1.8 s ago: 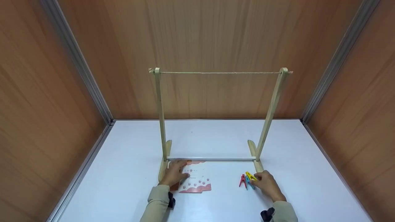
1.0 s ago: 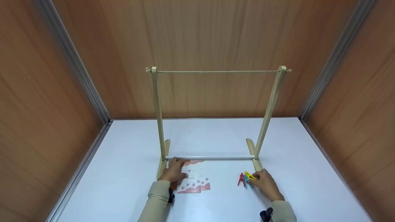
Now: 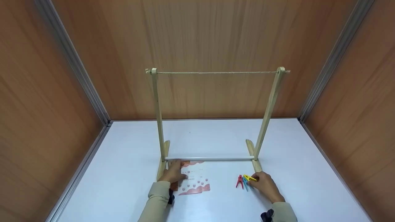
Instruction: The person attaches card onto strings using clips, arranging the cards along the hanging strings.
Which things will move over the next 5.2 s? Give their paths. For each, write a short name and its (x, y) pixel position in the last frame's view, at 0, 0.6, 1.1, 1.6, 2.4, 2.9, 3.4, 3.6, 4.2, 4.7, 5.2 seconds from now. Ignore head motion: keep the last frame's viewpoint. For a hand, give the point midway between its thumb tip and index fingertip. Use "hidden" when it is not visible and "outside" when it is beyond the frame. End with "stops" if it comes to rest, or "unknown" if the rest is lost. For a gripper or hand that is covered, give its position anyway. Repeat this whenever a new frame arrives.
white and pink card: (191, 178) (191, 179) (192, 180) (191, 180) (191, 178) (193, 179) (196, 178) (200, 176) (211, 165) (216, 154) (222, 147)
yellow clothespin: (250, 178) (250, 179) (250, 178) (250, 178) (252, 175) (251, 170) (252, 169) (253, 166) (253, 160) (253, 154) (253, 142)
left hand: (184, 170) (181, 168) (181, 170) (182, 170) (182, 168) (184, 167) (190, 163) (191, 160) (200, 150) (206, 142) (212, 134)
right hand: (247, 181) (247, 181) (247, 181) (248, 181) (250, 174) (249, 169) (251, 164) (251, 162) (252, 157) (253, 149) (252, 138)

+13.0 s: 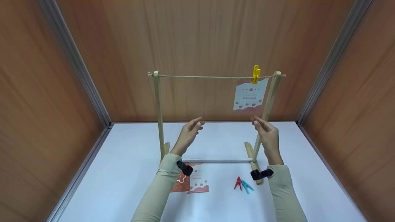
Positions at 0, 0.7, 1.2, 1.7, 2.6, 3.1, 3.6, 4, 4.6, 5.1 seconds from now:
left hand: (199, 121) (187, 147) (178, 157) (176, 161) (178, 168) (180, 168) (180, 169) stops
right hand: (252, 119) (243, 146) (240, 160) (244, 173) (245, 185) stops

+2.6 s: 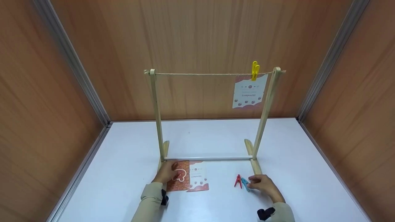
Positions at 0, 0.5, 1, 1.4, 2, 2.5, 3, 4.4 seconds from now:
blue clothespin: (246, 183) (246, 183) (246, 183) (247, 183) (247, 183) (246, 182) (246, 180) (244, 174)
right hand: (245, 183) (245, 186) (244, 187) (244, 188) (244, 187) (245, 186) (246, 183) (244, 169)

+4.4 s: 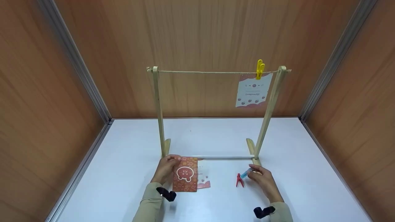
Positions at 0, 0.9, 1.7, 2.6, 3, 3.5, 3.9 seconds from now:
red-brown bear card: (185, 174) (198, 161) (207, 147) (214, 127) (217, 118) (220, 109) (222, 103)
blue clothespin: (246, 173) (242, 162) (237, 146) (234, 125) (234, 115) (233, 101) (233, 93)
left hand: (178, 158) (189, 146) (199, 135) (203, 115) (206, 106) (208, 96) (211, 89)
right hand: (245, 169) (240, 158) (236, 143) (234, 120) (234, 110) (234, 96) (234, 87)

